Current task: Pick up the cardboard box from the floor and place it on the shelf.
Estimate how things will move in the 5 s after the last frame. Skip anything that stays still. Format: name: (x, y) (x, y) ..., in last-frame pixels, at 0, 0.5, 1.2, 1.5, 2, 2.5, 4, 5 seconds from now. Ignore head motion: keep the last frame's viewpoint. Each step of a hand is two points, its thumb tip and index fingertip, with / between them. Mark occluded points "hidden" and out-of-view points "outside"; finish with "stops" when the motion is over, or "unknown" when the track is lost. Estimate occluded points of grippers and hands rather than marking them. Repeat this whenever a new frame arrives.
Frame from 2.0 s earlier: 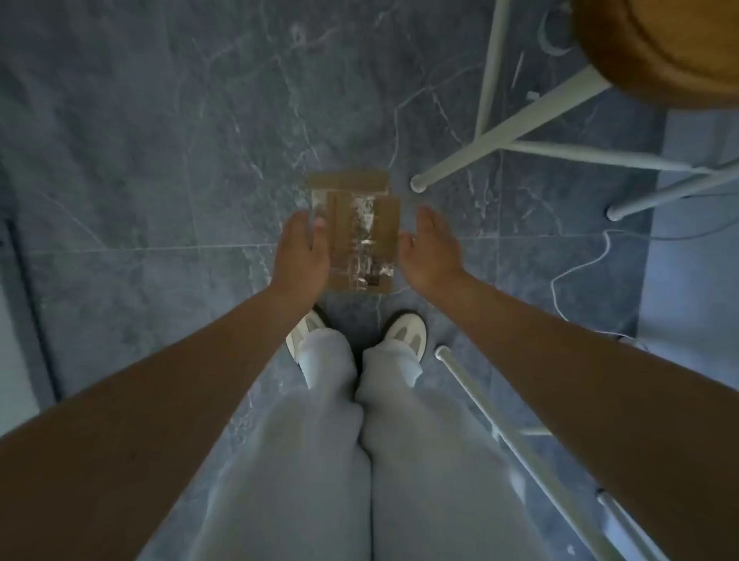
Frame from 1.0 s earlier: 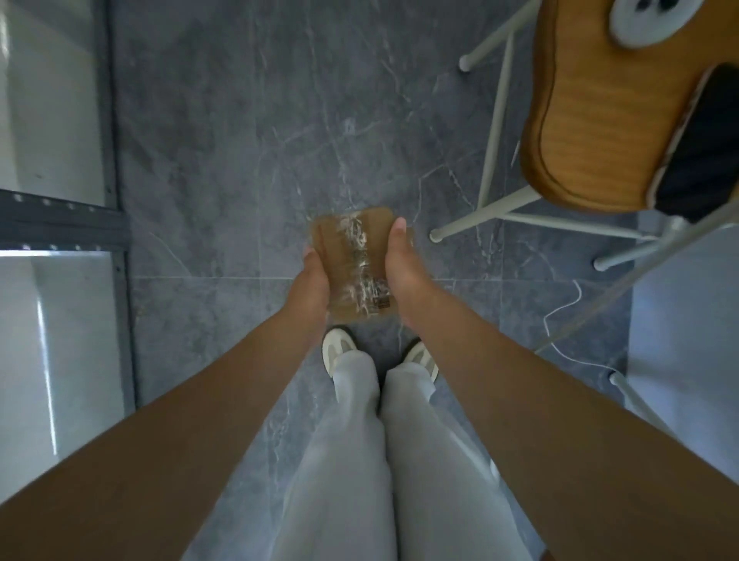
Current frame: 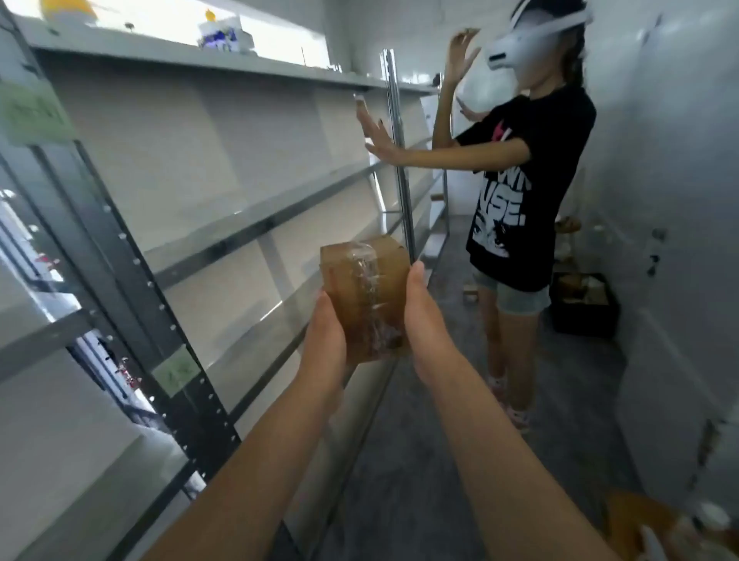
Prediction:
small cardboard box with green note and red print: (367, 298) (118, 194) outside outside outside outside outside outside
left hand: (321, 288)/(350, 289) outside/(96, 169) outside unknown
right hand: (418, 259)/(387, 272) (178, 136)/(157, 165) outside outside outside outside outside outside

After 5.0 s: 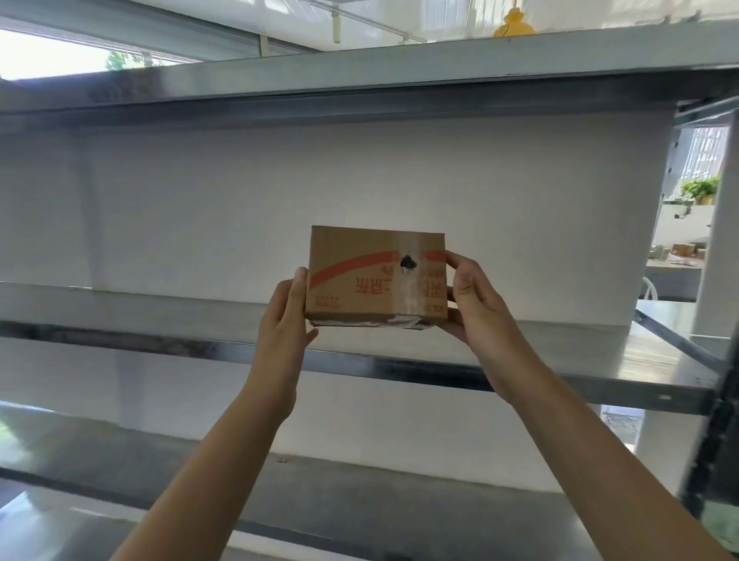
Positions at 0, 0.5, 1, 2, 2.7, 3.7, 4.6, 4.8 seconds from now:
small cardboard box with green note and red print: (376, 276) (402, 303) (392, 299) (387, 292) (346, 306) outside outside outside
left hand: (298, 273)/(324, 287) (330, 298)/(352, 293) (328, 304)/(343, 286) (310, 291)/(336, 285) (268, 324)/(292, 308) outside outside outside
right hand: (462, 262)/(432, 253) (475, 267)/(467, 286) (464, 277)/(445, 265) (457, 292)/(450, 291) (413, 306)/(408, 303) outside outside outside

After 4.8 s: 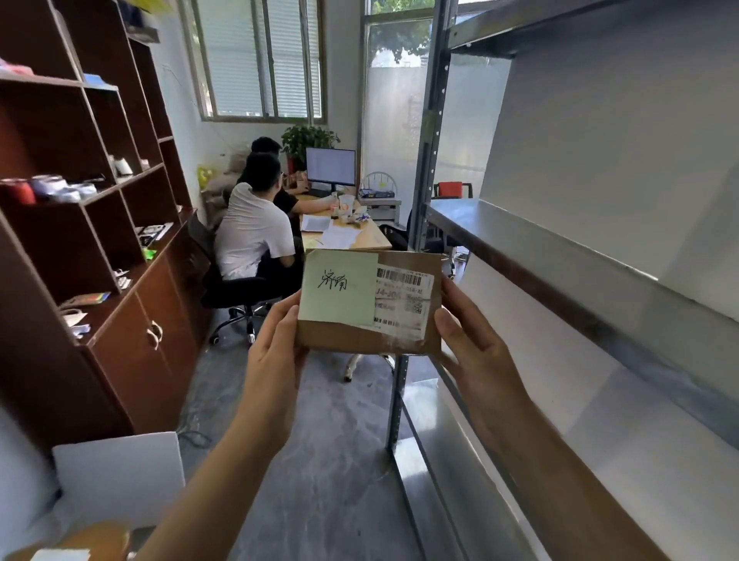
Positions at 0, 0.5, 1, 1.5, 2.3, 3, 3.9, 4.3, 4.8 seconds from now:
small cardboard box with green note and red print: (369, 302) (374, 287) (337, 253) (336, 240) (374, 230) (381, 255) (384, 273) (393, 280) (425, 304)
left hand: (296, 311)/(315, 291) (318, 295)/(335, 280) (304, 260)/(316, 249) (313, 245)/(325, 240) (359, 237)/(370, 234) (377, 252)/(382, 260) (383, 276)/(386, 278) (390, 281)/(395, 285) (422, 299)/(428, 306)
right hand: (438, 313)/(433, 275) (427, 295)/(425, 268) (374, 262)/(378, 243) (362, 249)/(369, 236) (396, 241)/(402, 228) (405, 263)/(407, 268) (391, 282)/(413, 284) (399, 291)/(420, 293) (444, 316)/(453, 328)

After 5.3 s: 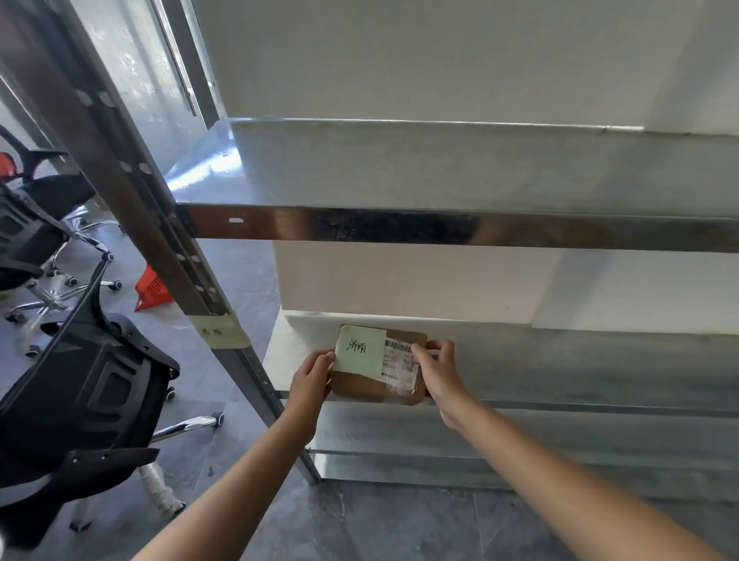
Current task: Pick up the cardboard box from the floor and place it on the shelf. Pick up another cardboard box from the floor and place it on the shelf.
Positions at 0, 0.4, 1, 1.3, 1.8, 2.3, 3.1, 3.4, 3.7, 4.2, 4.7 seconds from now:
small cardboard box with green note and red print: (379, 364) (380, 359) (376, 352) (374, 353) (366, 353) (366, 353) hidden hidden hidden hidden hidden
left hand: (330, 359)/(343, 355) (332, 354)/(345, 352) (328, 348)/(341, 348) (328, 345)/(339, 347) (317, 329)/(327, 320) (443, 324)/(447, 294) unknown
right hand: (413, 343)/(424, 350) (417, 341)/(423, 346) (408, 338)/(413, 339) (409, 340)/(412, 340) (428, 328)/(437, 328) (502, 314)/(512, 313) unknown

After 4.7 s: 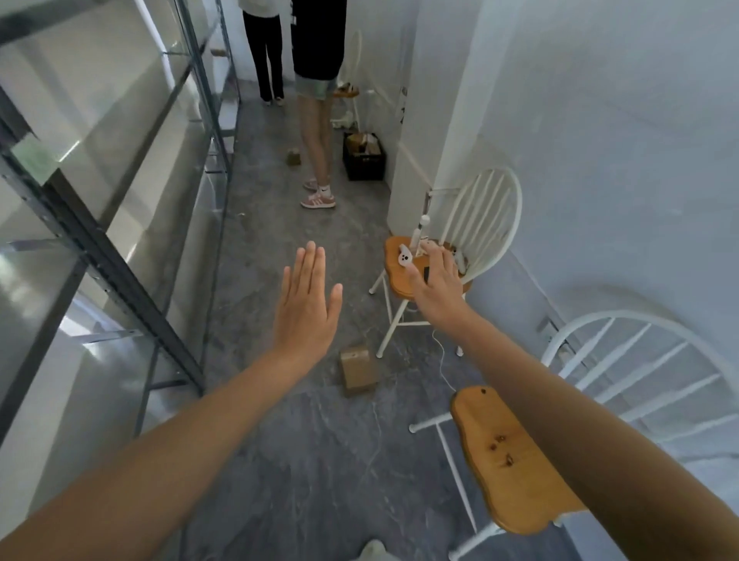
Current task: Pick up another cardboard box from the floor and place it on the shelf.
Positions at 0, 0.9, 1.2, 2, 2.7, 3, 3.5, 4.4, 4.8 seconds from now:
taped cardboard box with blue print: (359, 369) (359, 369) (359, 369) (359, 369) (359, 369) (357, 371) (332, 346) (322, 178) (342, 30)
left hand: (334, 284)/(315, 248) (345, 225)/(334, 207) (342, 237)/(331, 224) (342, 306)/(332, 298) (339, 355)/(331, 355) (343, 362)/(343, 372) (316, 337)/(316, 345) (299, 171)/(297, 176) (305, 8)/(302, 0)
right hand: (410, 263)/(423, 245) (410, 214)/(419, 205) (406, 220)/(419, 212) (373, 296)/(380, 285) (360, 347)/(367, 348) (359, 349)/(368, 357) (337, 327)/(344, 331) (328, 149)/(328, 159) outside/(342, 0)

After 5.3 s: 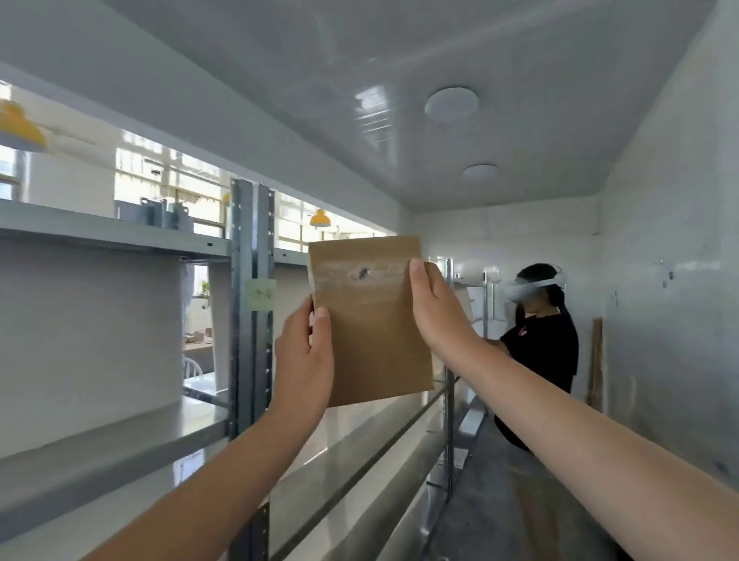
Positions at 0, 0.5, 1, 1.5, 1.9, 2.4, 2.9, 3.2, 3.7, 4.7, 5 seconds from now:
taped cardboard box with blue print: (371, 320) outside outside outside hidden hidden hidden hidden hidden hidden hidden
left hand: (319, 302)/(334, 288) outside outside unknown
right hand: (419, 255)/(404, 264) (116, 285)/(88, 284) outside outside outside outside outside unknown

